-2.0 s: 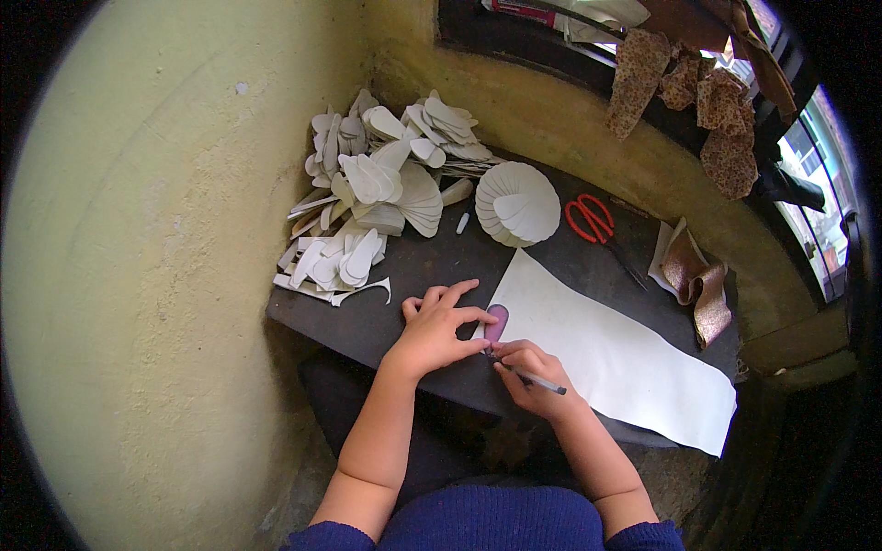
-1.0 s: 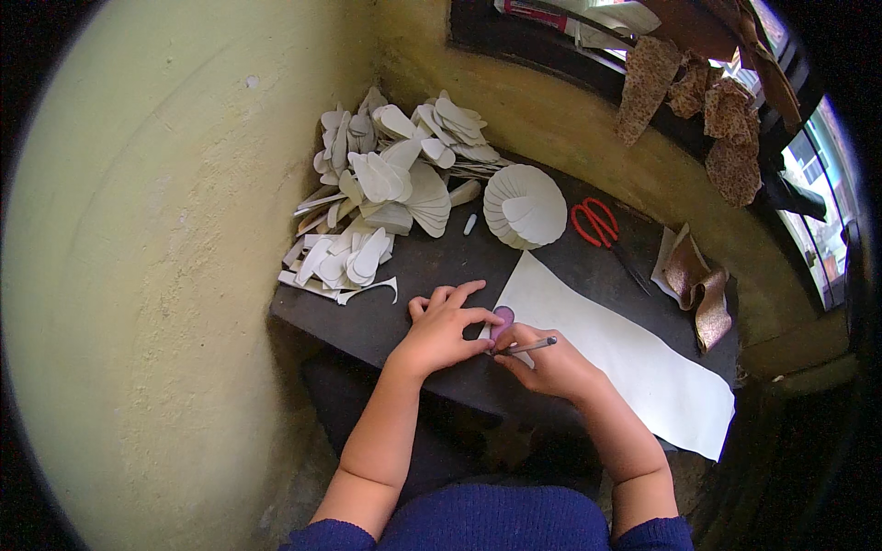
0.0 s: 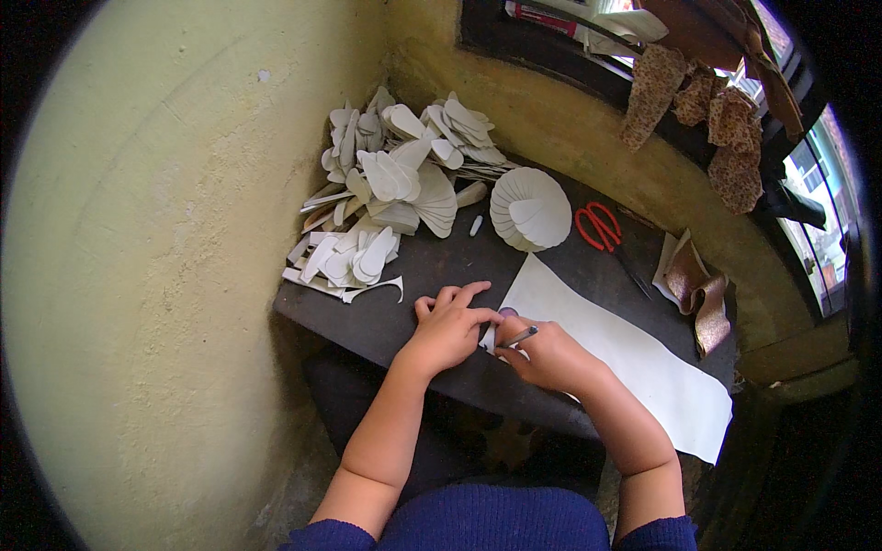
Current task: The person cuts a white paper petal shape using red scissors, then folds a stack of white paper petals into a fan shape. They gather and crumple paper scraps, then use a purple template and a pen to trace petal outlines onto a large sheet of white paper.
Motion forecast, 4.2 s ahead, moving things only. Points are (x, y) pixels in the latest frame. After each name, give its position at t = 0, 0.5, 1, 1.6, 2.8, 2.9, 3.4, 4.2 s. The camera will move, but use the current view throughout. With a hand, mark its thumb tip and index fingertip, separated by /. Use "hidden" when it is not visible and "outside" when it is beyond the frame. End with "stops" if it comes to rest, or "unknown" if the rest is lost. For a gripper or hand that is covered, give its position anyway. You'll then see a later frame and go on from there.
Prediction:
purple petal template: (507, 317) (507, 319) (504, 318) (506, 315) (504, 325) (505, 324) (503, 326) (501, 334)
gray and black pen: (517, 339) (517, 344) (519, 333) (516, 338) (514, 301) stops
left hand: (472, 330)/(495, 323) (474, 330)/(497, 324) (473, 329)/(492, 322) (472, 331)/(491, 323) (495, 356)/(493, 309) stops
right hand: (502, 354)/(507, 340) (507, 364)/(508, 347) (501, 347)/(506, 330) (503, 356)/(506, 343) (506, 333)/(510, 317) (502, 335)/(509, 321) (499, 335)/(505, 317) (500, 327)/(505, 311)

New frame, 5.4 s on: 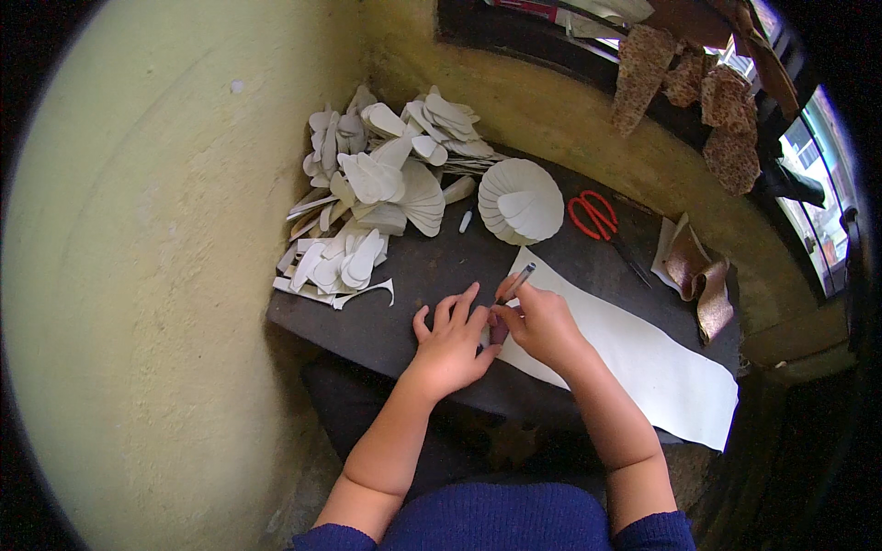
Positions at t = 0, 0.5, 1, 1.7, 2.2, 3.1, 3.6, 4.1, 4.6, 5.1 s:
purple petal template: (498, 329) (498, 331) (498, 328) (499, 324) (492, 325) (506, 314) (527, 336) (515, 335) stops
gray and black pen: (514, 287) (516, 285) (520, 282) (560, 303) (578, 285) (552, 329) (566, 308) (546, 316) (542, 333) (539, 336)
right hand: (499, 311)/(505, 296) (503, 308)/(508, 296) (502, 304)/(509, 290) (534, 330)/(542, 317) (553, 293)/(554, 284) (523, 346)/(529, 320) (538, 315)/(543, 297) (522, 333)/(531, 307) (525, 369)/(531, 333) (525, 366)/(529, 341)

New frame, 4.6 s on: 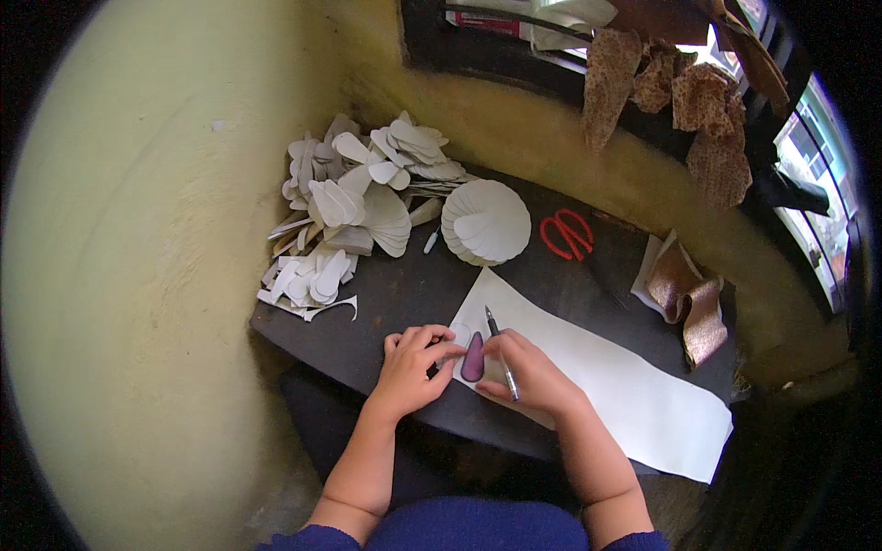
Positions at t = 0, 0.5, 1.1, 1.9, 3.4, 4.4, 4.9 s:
gray and black pen: (502, 354) (496, 357) (494, 362) (494, 363) (494, 356) (530, 299) (509, 295)
left hand: (450, 366)/(459, 355) (451, 365)/(459, 354) (454, 366)/(458, 353) (455, 367)/(458, 354) (457, 370)/(459, 356) (469, 373)/(465, 360) (466, 374)/(463, 362)
right hand: (483, 388)/(490, 353) (481, 385)/(485, 360) (478, 389)/(479, 369) (477, 388)/(479, 364) (474, 386)/(479, 359) (506, 307)/(494, 309) (486, 313)/(484, 308)

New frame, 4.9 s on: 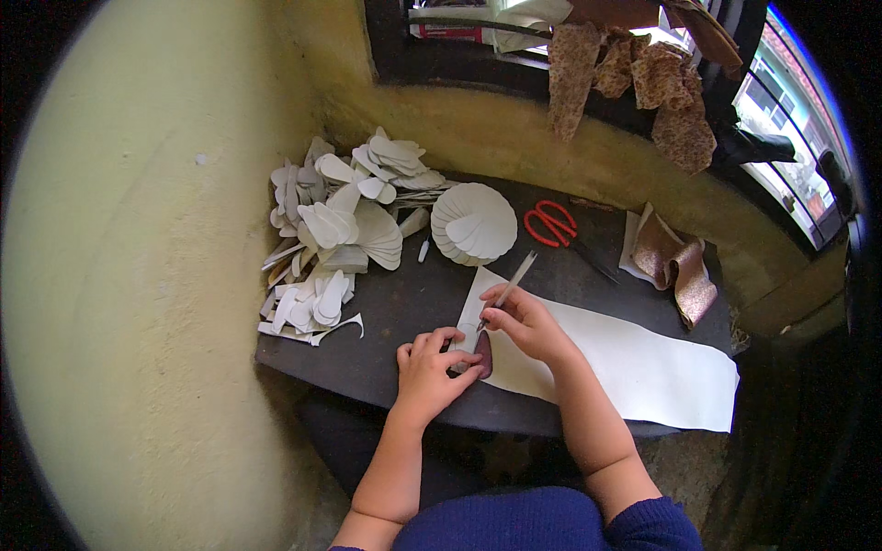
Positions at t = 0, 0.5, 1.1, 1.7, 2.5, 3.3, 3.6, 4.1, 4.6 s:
gray and black pen: (507, 289) (481, 307) (475, 311) (476, 312) (489, 305) (498, 293) stops
right hand: (488, 309)/(486, 305) (475, 332)/(471, 315) (473, 337)/(463, 314) (473, 336)/(465, 318) (478, 325)/(483, 319) (483, 315)/(489, 309) stops

